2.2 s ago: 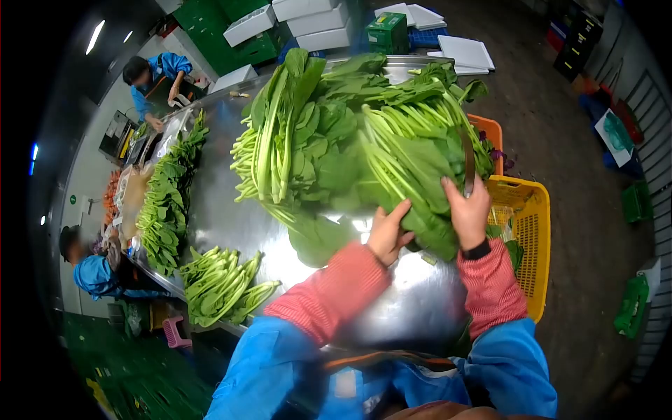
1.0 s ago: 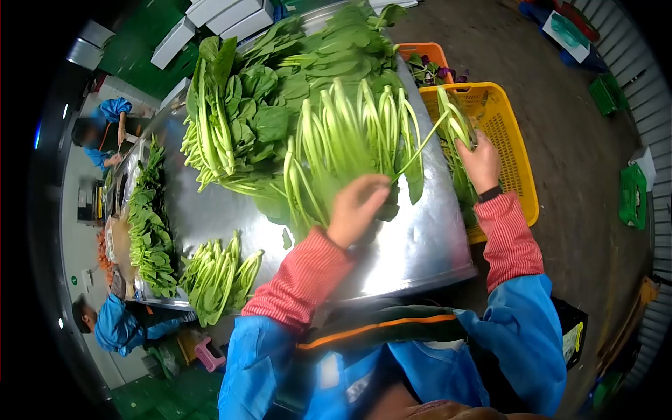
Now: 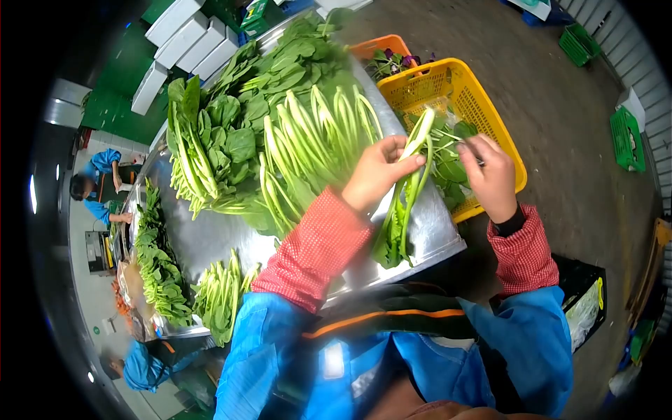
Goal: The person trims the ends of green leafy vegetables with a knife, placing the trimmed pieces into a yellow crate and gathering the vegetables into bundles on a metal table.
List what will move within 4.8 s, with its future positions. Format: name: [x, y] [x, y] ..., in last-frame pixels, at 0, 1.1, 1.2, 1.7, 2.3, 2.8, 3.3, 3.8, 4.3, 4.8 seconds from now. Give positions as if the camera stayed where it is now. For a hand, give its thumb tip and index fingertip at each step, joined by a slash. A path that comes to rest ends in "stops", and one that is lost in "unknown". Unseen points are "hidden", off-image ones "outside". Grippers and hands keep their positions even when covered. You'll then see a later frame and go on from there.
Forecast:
curved knife: [454, 138] [385, 94] [373, 101] [394, 121] [398, 126] [364, 95] [379, 110] [368, 133] [372, 114] [429, 103]
handful of leafy stalks: [405, 189] [358, 201] [349, 201] [366, 182] [367, 198] [323, 207] [351, 169] [361, 187] [365, 188] [266, 238]
left hand: [425, 159]/[417, 145] [349, 167]/[360, 166] [335, 163]/[346, 168] [368, 132]/[362, 121] [363, 160]/[365, 155] [307, 170]/[310, 169] [347, 132]/[339, 111] [362, 159]/[355, 139] [364, 153]/[359, 128] [200, 195]/[223, 170]
right hand: [459, 148]/[462, 146] [381, 109]/[392, 108] [366, 112]/[379, 110] [388, 150]/[387, 145] [395, 149]/[394, 145] [352, 113]/[356, 116] [382, 138]/[389, 128] [399, 129]/[399, 124] [368, 147]/[371, 127] [420, 110]/[433, 109]

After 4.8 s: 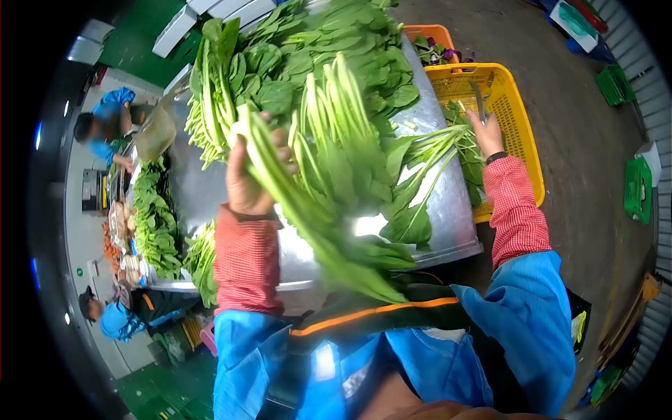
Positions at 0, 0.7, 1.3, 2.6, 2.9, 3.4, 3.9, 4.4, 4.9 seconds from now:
curved knife: [479, 102] [499, 46] [396, 103] [359, 87] [394, 78] [369, 158] [409, 145] [383, 158] [378, 82]
handful of leafy stalks: [304, 205] [217, 253] hidden hidden hidden hidden hidden hidden hidden
handful of leafy stalks: [430, 152] [428, 131] [351, 200] [333, 200] [329, 189] [377, 197] [374, 215] [369, 223] [326, 215]
left hand: [234, 140]/[267, 117] [237, 243]/[222, 230] [361, 171]/[363, 144] [339, 159]/[338, 161] [324, 144]/[326, 139] [368, 143]/[358, 126] [379, 176]/[376, 158] [368, 184]/[367, 164] [309, 171]/[311, 154]
right hand: [469, 107]/[479, 109] [475, 83]/[471, 85] [372, 143]/[374, 145] [351, 100]/[360, 92] [381, 104]/[389, 97] [378, 175]/[384, 163] [428, 148]/[433, 146] [390, 187]/[393, 164] [369, 102]/[376, 104]

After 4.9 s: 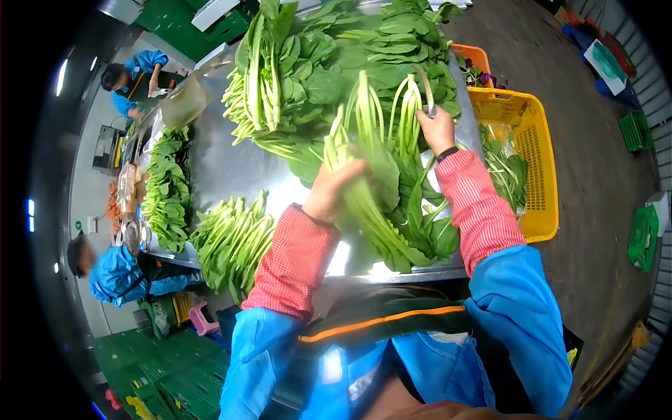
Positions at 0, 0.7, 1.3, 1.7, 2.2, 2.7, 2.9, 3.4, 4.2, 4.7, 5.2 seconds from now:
curved knife: [428, 92] [458, 141] [493, 132] [470, 121] [376, 128] [394, 112] [367, 108] [405, 129] [486, 128] [441, 130] [339, 124]
handful of leafy stalks: [370, 210] [427, 193] [426, 212] [388, 210] [376, 213] [188, 233] [216, 232] hidden hidden hidden hidden
handful of leafy stalks: hidden [377, 118] [377, 118] [375, 127] [373, 135] [372, 141] [374, 144] [378, 155] [428, 207] [405, 213] [309, 210]
left hand: [362, 163]/[364, 147] [446, 173]/[444, 149] [453, 185]/[450, 165] [410, 170]/[383, 118] [394, 199]/[390, 153] [216, 201]/[213, 188] [240, 217]/[219, 207] [364, 133]/[346, 104] [447, 171]/[441, 146] [435, 196]/[436, 163] [314, 164]/[309, 155]
right hand: [417, 110]/[423, 113] [469, 147]/[474, 143] [475, 162]/[473, 145] [476, 151]/[482, 139] [381, 168]/[376, 160] [384, 133]/[402, 128] [364, 125]/[387, 120] [396, 156]/[403, 143] [482, 151]/[484, 142] [440, 160]/[439, 151] [339, 145]/[348, 141]

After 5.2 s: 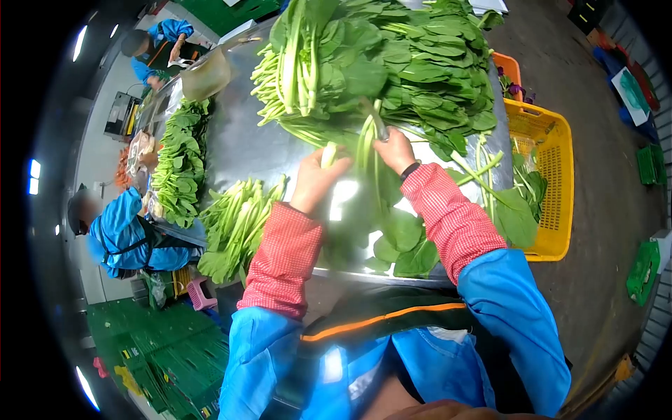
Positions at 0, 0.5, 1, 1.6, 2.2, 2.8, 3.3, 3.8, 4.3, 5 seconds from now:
curved knife: [376, 119] [407, 147] [466, 120] [421, 171] [371, 201] [341, 219] [290, 229] [288, 227] [271, 233] [271, 226]
bundle of trimmed greens: [239, 226] [239, 226] [239, 226] [239, 226] [239, 226] [241, 230] [245, 232] [244, 232] [257, 232] [263, 234]
handful of leafy stalks: [338, 205] [384, 199] [393, 210] [391, 217] [215, 218] [227, 226] hidden hidden hidden hidden
loose leaf scraps: [415, 244] [415, 244] [415, 244] [415, 244] [449, 218] [479, 216] stops
left hand: [351, 159]/[345, 148] [389, 169]/[389, 154] [417, 167]/[409, 153] [411, 199]/[409, 167] [222, 187]/[215, 170] [242, 210]/[217, 192] [214, 232]/[200, 215] [208, 239]/[192, 222] [221, 200]/[221, 188] [228, 207]/[242, 216]
right hand: [373, 141]/[382, 137] [419, 153]/[422, 144] [452, 159]/[446, 153] [433, 184]/[425, 164] [383, 223]/[386, 208] [352, 231]/[355, 220] [287, 242]/[292, 255] [282, 238]/[287, 249] [267, 238]/[270, 249] [265, 231]/[269, 242]

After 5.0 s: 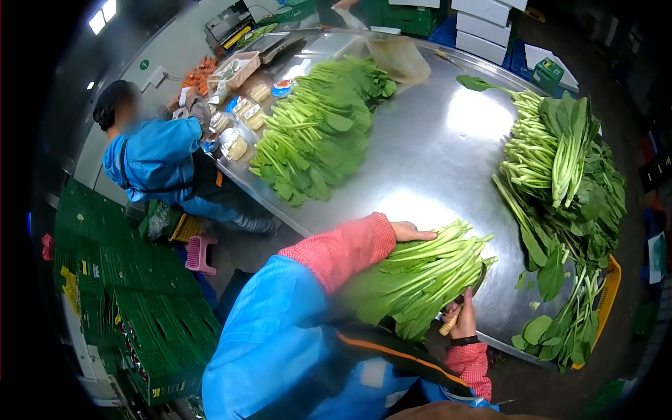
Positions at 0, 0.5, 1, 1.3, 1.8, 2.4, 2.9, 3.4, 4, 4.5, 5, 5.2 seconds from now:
curved knife: [478, 283] [483, 267] [411, 155] [372, 106] [327, 59] [400, 157] [499, 268] [584, 220] [576, 194] [515, 233] [564, 257] [559, 270]
bundle of trimmed greens: [420, 275] [432, 272] [424, 180] [353, 79] [335, 97] [342, 95] stops
bunch of long leafy greens: [572, 155] [572, 155] [572, 155] [572, 155] [572, 155] [572, 155] [572, 155] [572, 155] [573, 146] [444, 221] [434, 219] [434, 219]
left hand: [435, 237]/[420, 248] [457, 239]/[448, 251] [368, 111]/[406, 119] [280, 65]/[313, 62] [294, 87]/[291, 95] [288, 122]/[282, 119] [410, 195]/[411, 184] [551, 201]/[543, 188] [562, 188]/[554, 179] [496, 273]/[489, 270] [527, 277]/[541, 255] [527, 281]/[538, 265]
right hand: [470, 286]/[457, 296] [472, 268]/[452, 266] [436, 133]/[429, 137] [339, 43]/[339, 55] [325, 65]/[334, 58] [394, 173]/[401, 170] [498, 281]/[509, 276] [577, 228]/[579, 228] [565, 197]/[567, 192] [509, 248]/[511, 248] [541, 267]/[540, 263] [537, 279]/[538, 274]

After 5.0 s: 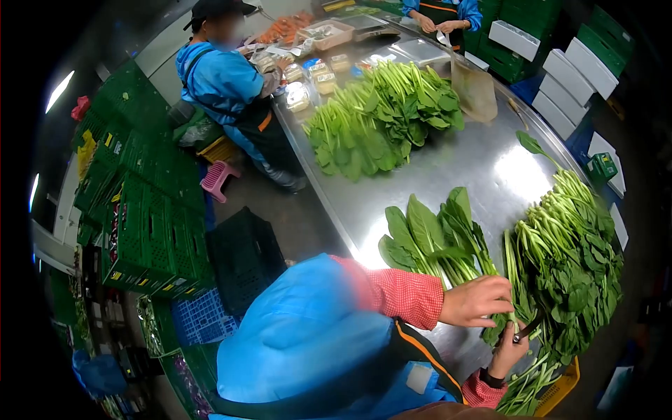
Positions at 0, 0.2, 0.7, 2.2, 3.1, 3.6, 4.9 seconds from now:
curved knife: [531, 325] [522, 334] [535, 347] [564, 369] [491, 288] [475, 290] [563, 360]
bunch of long leafy greens: [441, 244] [441, 244] [441, 244] [441, 244] [441, 244] [440, 237] [495, 351]
left hand: [491, 322]/[511, 308] [489, 326]/[504, 315] [495, 339]/[506, 331] [538, 354]/[539, 336] [476, 293]/[482, 279] [472, 303]/[482, 289] [548, 359]/[543, 351]
right hand: [508, 324]/[509, 321] [499, 332]/[502, 329] [513, 341]/[509, 339] [544, 373]/[542, 372] [485, 306]/[489, 305] [470, 305]/[481, 298] [546, 369]/[556, 359]

